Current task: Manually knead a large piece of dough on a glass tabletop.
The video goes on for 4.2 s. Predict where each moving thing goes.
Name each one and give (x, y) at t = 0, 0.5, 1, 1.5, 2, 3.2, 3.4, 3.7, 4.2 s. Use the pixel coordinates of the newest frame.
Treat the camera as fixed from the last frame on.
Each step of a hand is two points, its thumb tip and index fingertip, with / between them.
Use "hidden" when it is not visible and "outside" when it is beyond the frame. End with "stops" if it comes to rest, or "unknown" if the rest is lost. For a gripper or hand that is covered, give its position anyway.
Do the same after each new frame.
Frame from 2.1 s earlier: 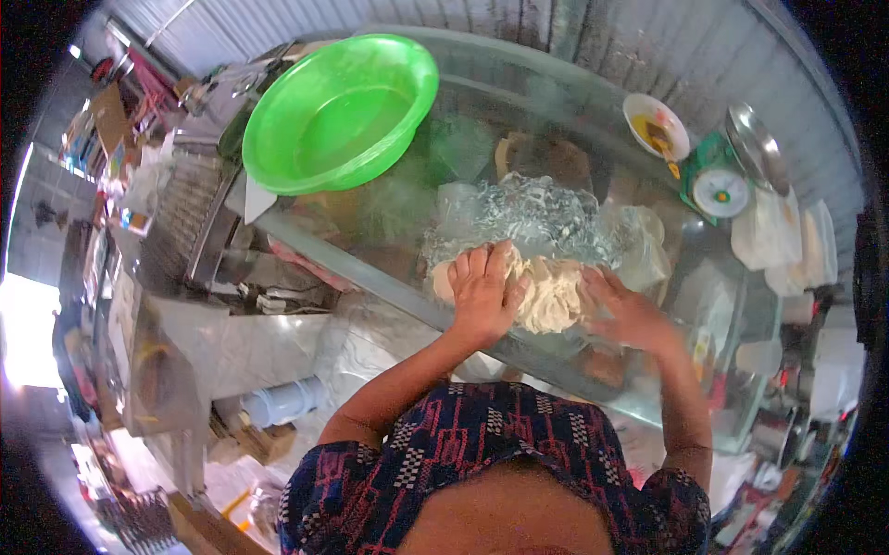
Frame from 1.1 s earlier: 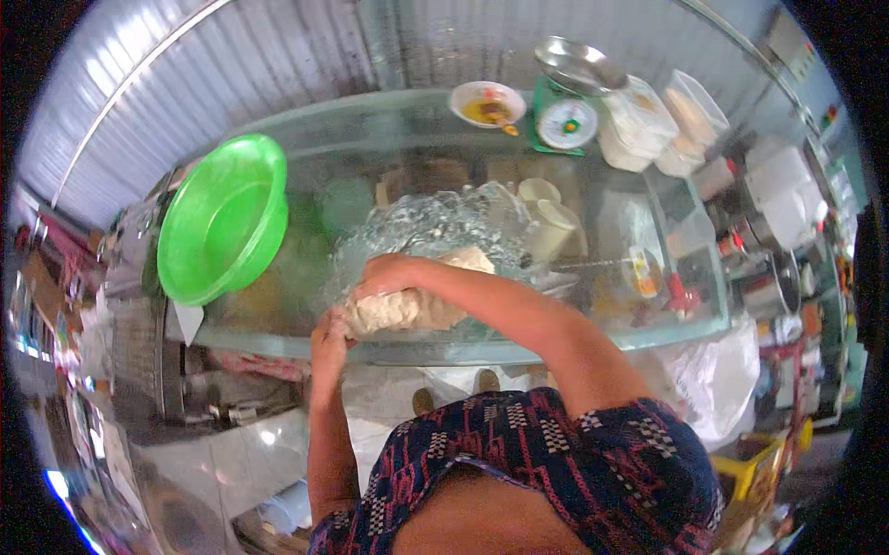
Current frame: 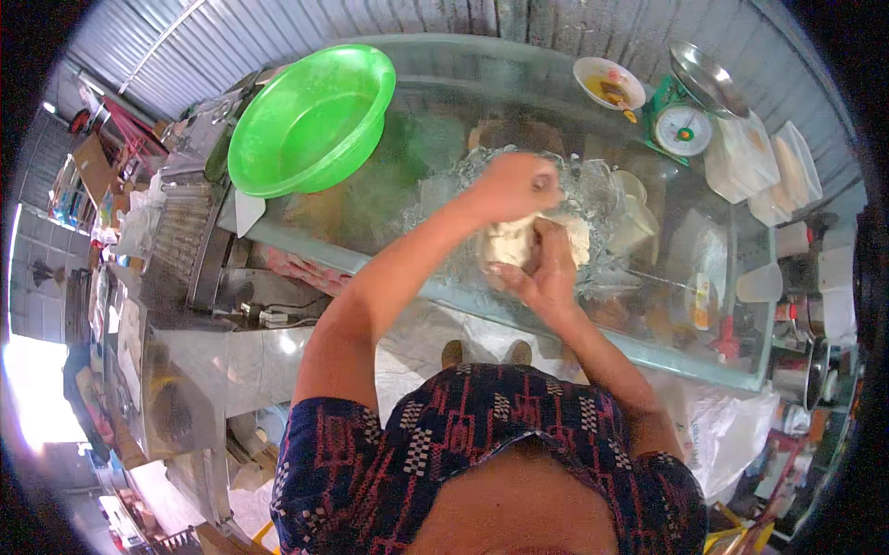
pale dough lump: (528, 241) (502, 258) (513, 247) (509, 247) hidden (516, 248) stops
pastry brush with orange handle: (620, 101) (620, 101) (620, 101) (610, 90) (628, 92) (617, 110) (554, 149) (504, 182) (542, 181)
left hand: (555, 197)/(548, 187) (460, 214)/(445, 171) (517, 284)/(509, 225) (513, 282)/(501, 226) unknown
right hand: (498, 269)/(535, 223) (505, 218)/(500, 194) (606, 128)/(635, 116) (619, 85)/(616, 86) (636, 89)/(633, 89) (681, 118)/(667, 116) (619, 131)/(602, 131) (532, 158)/(524, 162) (572, 161)/(563, 162)

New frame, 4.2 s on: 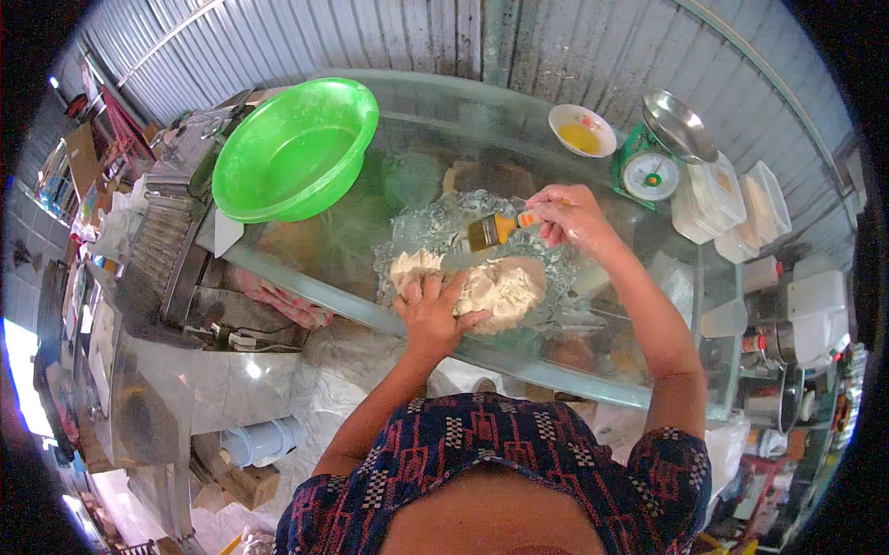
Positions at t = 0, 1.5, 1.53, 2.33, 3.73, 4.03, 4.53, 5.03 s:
pastry brush with orange handle: (506, 226) (522, 225) (518, 224) (507, 233) (599, 155) stops
left hand: (486, 313)/(463, 274) (481, 313)/(458, 280) (481, 313)/(458, 280) (484, 314)/(454, 285) (439, 333)/(424, 271) (453, 328)/(459, 283) (465, 250)/(450, 235) (454, 265)/(431, 234)
right hand: (535, 208)/(528, 208) (558, 198)/(548, 200) (552, 197)/(542, 199) (526, 207)/(524, 210) (487, 336)/(482, 282) (484, 333)/(473, 279) (469, 265)/(484, 251) (474, 271)/(505, 231)

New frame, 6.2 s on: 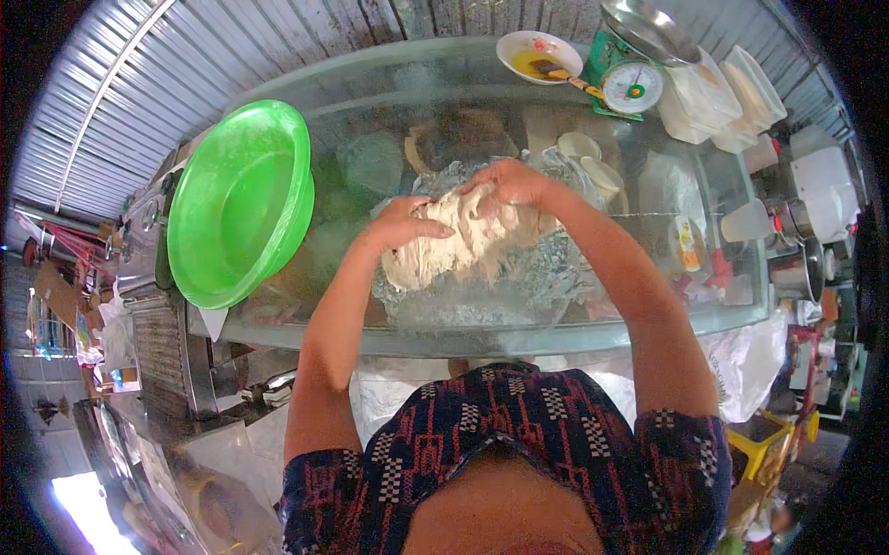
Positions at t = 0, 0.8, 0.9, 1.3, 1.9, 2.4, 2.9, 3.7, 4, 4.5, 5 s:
pale dough lump: (458, 233) (486, 224) (492, 215) (475, 233) (460, 235) (463, 235) (457, 234) (477, 258) (457, 244) (453, 236) (470, 232)
left hand: (448, 234)/(440, 211) (468, 255)/(450, 190) (463, 248)/(446, 184) (440, 233)/(448, 188) (450, 225)/(432, 177) (467, 231)/(441, 188) (455, 213)/(438, 189) (395, 249)/(371, 193) (412, 312)/(386, 245) (428, 276)/(402, 223) (420, 264)/(405, 211)
right hand: (481, 219)/(464, 195) (469, 227)/(489, 188) (468, 243)/(486, 197) (526, 256)/(545, 212) (503, 215)/(530, 215) (472, 177)/(485, 171) (474, 183)/(475, 179) (470, 345)/(467, 288) (487, 321)/(467, 278) (498, 276)/(479, 237) (506, 230)/(478, 196)

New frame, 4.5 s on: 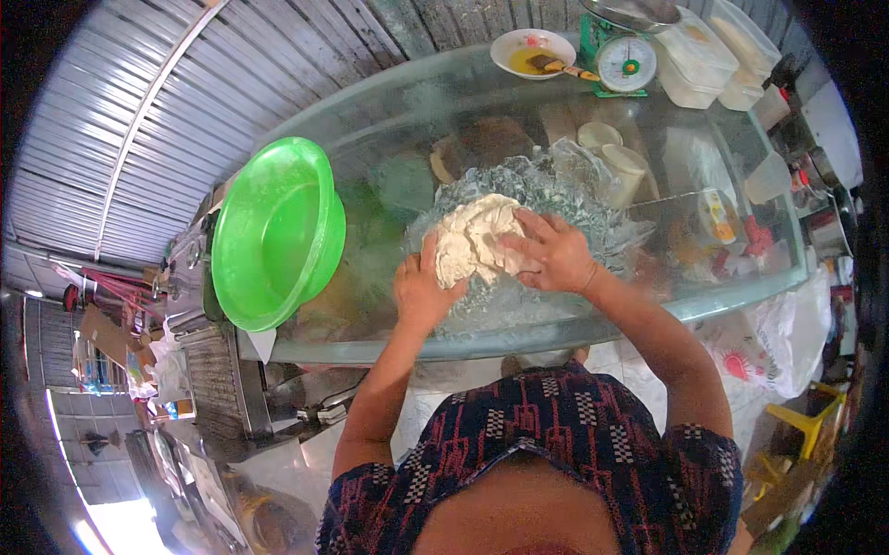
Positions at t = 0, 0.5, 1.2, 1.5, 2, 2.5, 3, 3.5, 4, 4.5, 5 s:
pale dough lump: (479, 239) (496, 234) (494, 230) (490, 233) (494, 234) (519, 217) (499, 237) (515, 240) (508, 262) (520, 245) (519, 276)
left hand: (463, 281)/(431, 233) (453, 270)/(433, 222) (476, 268)/(434, 237) (517, 301)/(456, 272) (482, 230)/(436, 201) (500, 262)/(445, 207) (497, 272)/(436, 232) (487, 290)/(426, 251) (478, 329)/(439, 259) (529, 275)/(448, 228) (527, 302)/(480, 232)
right hand: (528, 273)/(503, 236) (530, 227)/(498, 197) (518, 223)/(500, 187) (519, 225)/(502, 183) (474, 195)/(462, 174) (451, 196)/(461, 187) (439, 226)/(456, 215) (469, 276)/(468, 256) (580, 264)/(566, 223) (494, 190)/(501, 196) (516, 280)/(509, 246)

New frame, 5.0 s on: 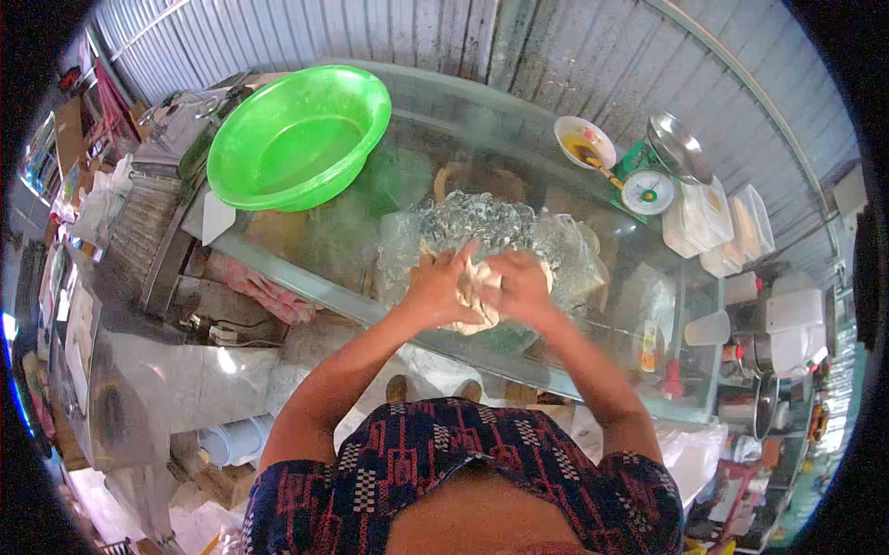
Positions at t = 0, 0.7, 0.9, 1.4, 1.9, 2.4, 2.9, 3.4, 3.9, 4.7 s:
pale dough lump: (482, 291) (485, 296) (486, 287) (500, 280) (506, 263) (492, 274) (491, 273) (491, 273) (495, 281) (497, 286)
left hand: (473, 318)/(471, 241) (468, 323)/(472, 266) (470, 297)/(466, 270) (493, 289)/(487, 265) (471, 261)/(487, 223) (452, 302)/(444, 223) (470, 270)/(470, 250) (461, 255)/(457, 210) (443, 275)/(419, 226) (444, 292)/(443, 262)
right hand: (479, 293)/(486, 265) (479, 306)/(486, 279) (481, 256)/(492, 251) (522, 236)/(521, 233) (521, 235)/(535, 209) (476, 308)/(480, 286) (484, 247)/(491, 247) (476, 235)/(485, 216) (483, 318)/(491, 287) (461, 305)/(465, 268)

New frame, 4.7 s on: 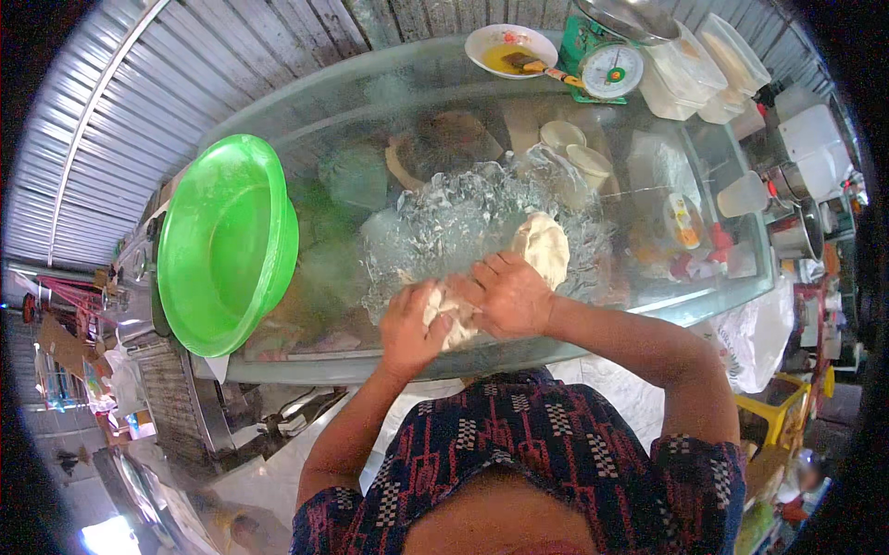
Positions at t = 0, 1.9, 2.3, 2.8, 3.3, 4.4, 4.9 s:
pale dough lump: (500, 280) (493, 270) (496, 271) (486, 258) (492, 273) (490, 267) (476, 265)
left hand: (449, 314)/(431, 282) (422, 284)/(394, 231) (447, 318)/(426, 264) (437, 275)/(416, 233) (435, 326)/(417, 273) (433, 256)/(421, 228) (511, 277)/(467, 210)
right hand: (474, 319)/(457, 281) (437, 315)/(407, 288) (462, 309)/(444, 268) (442, 242)/(448, 228) (463, 301)/(446, 270) (458, 287)/(459, 266) (503, 209)/(500, 182)

